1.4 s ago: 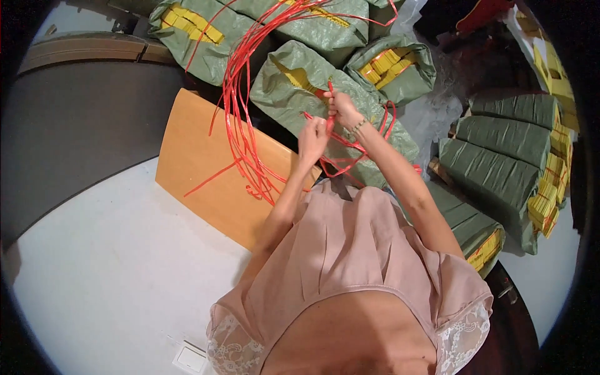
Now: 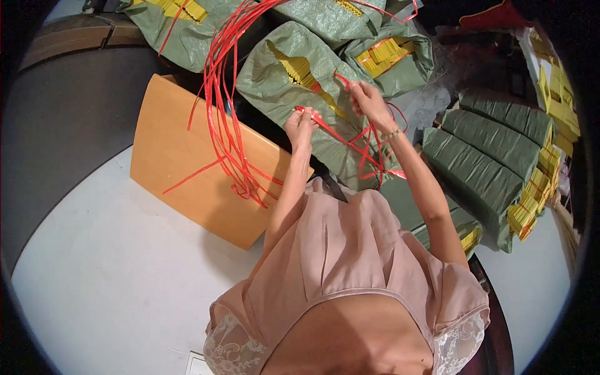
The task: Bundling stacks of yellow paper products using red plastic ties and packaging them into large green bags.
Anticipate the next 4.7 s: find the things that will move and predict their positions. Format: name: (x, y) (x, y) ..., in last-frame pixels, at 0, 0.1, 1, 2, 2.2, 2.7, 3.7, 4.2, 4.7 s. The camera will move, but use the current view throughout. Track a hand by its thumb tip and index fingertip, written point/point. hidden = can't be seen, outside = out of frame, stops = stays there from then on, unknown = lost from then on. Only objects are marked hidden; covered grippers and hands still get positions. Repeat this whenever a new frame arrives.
right hand: (353, 84)/(348, 93) (350, 78)/(346, 88) (354, 69)/(358, 67) (363, 60)/(370, 64) (364, 57)/(366, 65) (368, 62)/(374, 62) (368, 69)/(370, 66) (348, 65)/(350, 61) (344, 61)/(347, 59)

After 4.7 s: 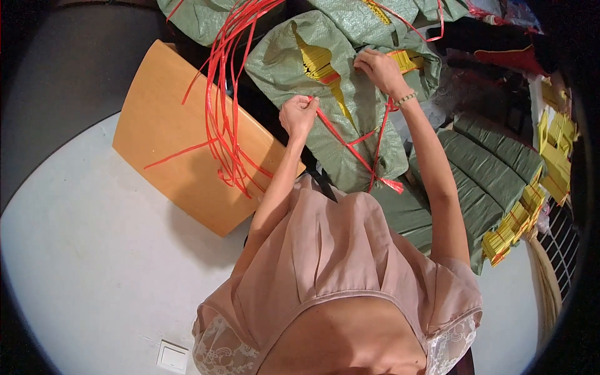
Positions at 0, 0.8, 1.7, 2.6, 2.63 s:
right hand: (358, 64)/(361, 63) (367, 68)/(373, 68) (366, 68)/(370, 62) (366, 56)/(374, 59) (367, 57)/(376, 60)

